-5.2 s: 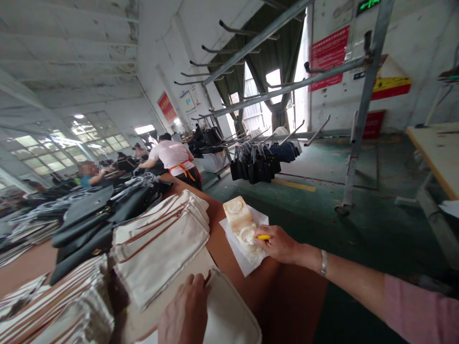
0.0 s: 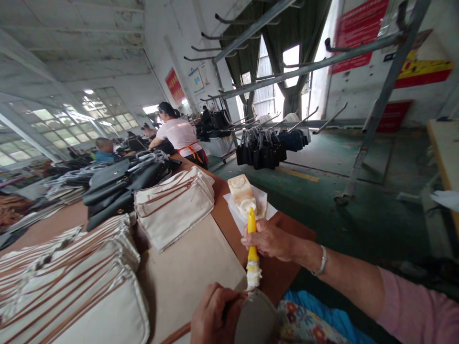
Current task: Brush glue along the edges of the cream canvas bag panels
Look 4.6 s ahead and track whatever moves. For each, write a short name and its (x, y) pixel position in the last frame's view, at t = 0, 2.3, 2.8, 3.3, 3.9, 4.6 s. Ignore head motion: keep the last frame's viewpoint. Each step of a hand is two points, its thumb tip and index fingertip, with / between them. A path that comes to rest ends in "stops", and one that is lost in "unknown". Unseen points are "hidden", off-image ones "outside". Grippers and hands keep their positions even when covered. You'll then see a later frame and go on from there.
yellow glue brush: (252, 248) hidden hidden (323, 235) (311, 248) (311, 242)
stack of cream canvas panels: (175, 206) (180, 201) (165, 195) (203, 254) (203, 257) (198, 247)
cream canvas bag panel: hidden hidden hidden hidden (215, 264) (220, 273)
left hand: (241, 297)/(239, 301) (178, 203)/(171, 196) (167, 194)/(157, 187) (190, 252)/(186, 235) (211, 235)/(210, 234) (206, 258)/(209, 251)

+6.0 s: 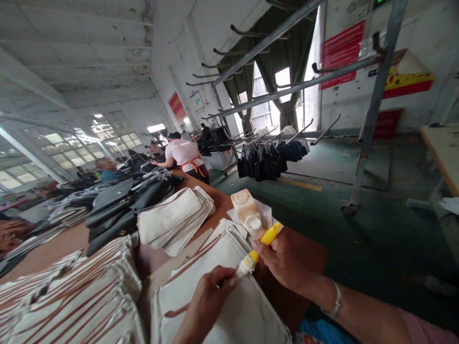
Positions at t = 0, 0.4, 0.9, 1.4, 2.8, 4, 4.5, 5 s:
yellow glue brush: (258, 250) (258, 254) (262, 258) (274, 264) (256, 213) (253, 250) (266, 238) (271, 262)
cream canvas bag panel: (240, 313) (244, 315) (257, 333) (249, 333) (218, 291) (247, 315) (258, 320) (255, 338)
left hand: (238, 279)/(241, 282) (241, 285)/(241, 292) (248, 304)/(245, 310) (240, 307)/(243, 305) (199, 282)/(196, 292) (233, 291)/(234, 290) (243, 307)/(244, 303) unknown
right hand: (253, 241)/(257, 251) (257, 240)/(258, 251) (255, 248)/(263, 255) (266, 249)/(270, 256) (251, 213)/(254, 218) (247, 244)/(252, 252) (260, 233)/(264, 243) (262, 243)/(269, 251)

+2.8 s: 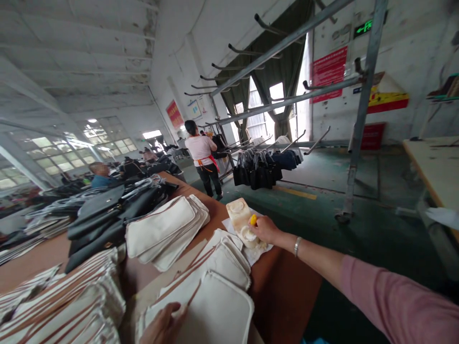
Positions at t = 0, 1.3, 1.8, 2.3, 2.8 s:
yellow glue brush: (252, 224) (250, 265) (262, 251) (268, 278) (276, 271)
cream canvas bag panel: (212, 311) (243, 339) outside outside outside
left hand: (191, 301)/(187, 312) (228, 311)/(229, 310) (238, 329)/(240, 325) unknown
right hand: (247, 224)/(250, 228) (243, 259)/(248, 267) (257, 246)/(260, 257) (259, 258)/(266, 266) (269, 256)/(278, 268)

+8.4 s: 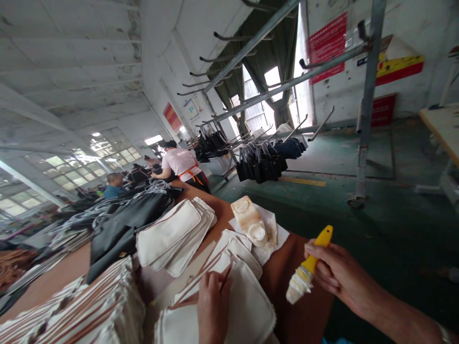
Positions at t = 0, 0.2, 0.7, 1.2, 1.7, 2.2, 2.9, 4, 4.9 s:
yellow glue brush: (310, 264) (317, 264) (318, 265) (301, 253) (273, 277) (270, 288) (280, 291) (330, 258) (260, 221)
cream canvas bag panel: (237, 306) (239, 331) (231, 324) (243, 311) outside outside outside hidden hidden
left hand: (226, 282)/(226, 285) (227, 314)/(231, 315) (237, 272)/(235, 271) (249, 282)/(248, 284) (252, 308)/(247, 309) (250, 319)/(246, 324) outside unknown
right hand: (308, 246)/(310, 259) (313, 248)/(320, 263) (316, 245)/(318, 258) (299, 240)/(304, 249) (267, 269)/(270, 278) (266, 278)/(268, 287) (272, 275)/(280, 282) (328, 243)/(334, 254) (256, 223)/(258, 228)

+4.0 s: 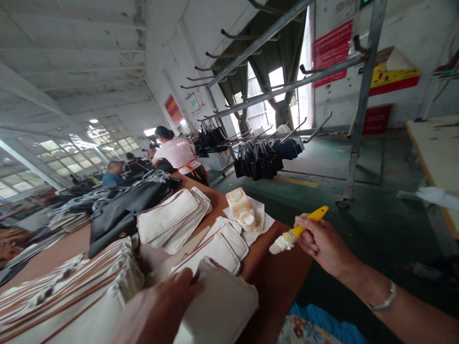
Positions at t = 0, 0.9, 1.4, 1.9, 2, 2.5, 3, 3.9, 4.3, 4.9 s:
yellow glue brush: (298, 230) (250, 207) (254, 222) (241, 248) (237, 254) (247, 242) (251, 255) (263, 250) (268, 249) (277, 241)
cream canvas bag panel: hidden hidden (210, 302) (225, 316) (230, 316) (242, 318) (249, 336) outside outside (104, 294)
cream canvas bag panel: hidden hidden hidden (191, 285) (191, 285) (191, 285) (191, 285) (191, 285) (191, 285) (206, 269)
right hand: (298, 219)/(302, 228) (246, 209)/(248, 213) (251, 224)/(252, 225) (236, 241)/(241, 247) (232, 247)/(238, 251) (241, 237)/(245, 244) (241, 242)/(248, 246) (260, 239)/(274, 255) (264, 239)/(276, 255) (274, 228)/(280, 239)

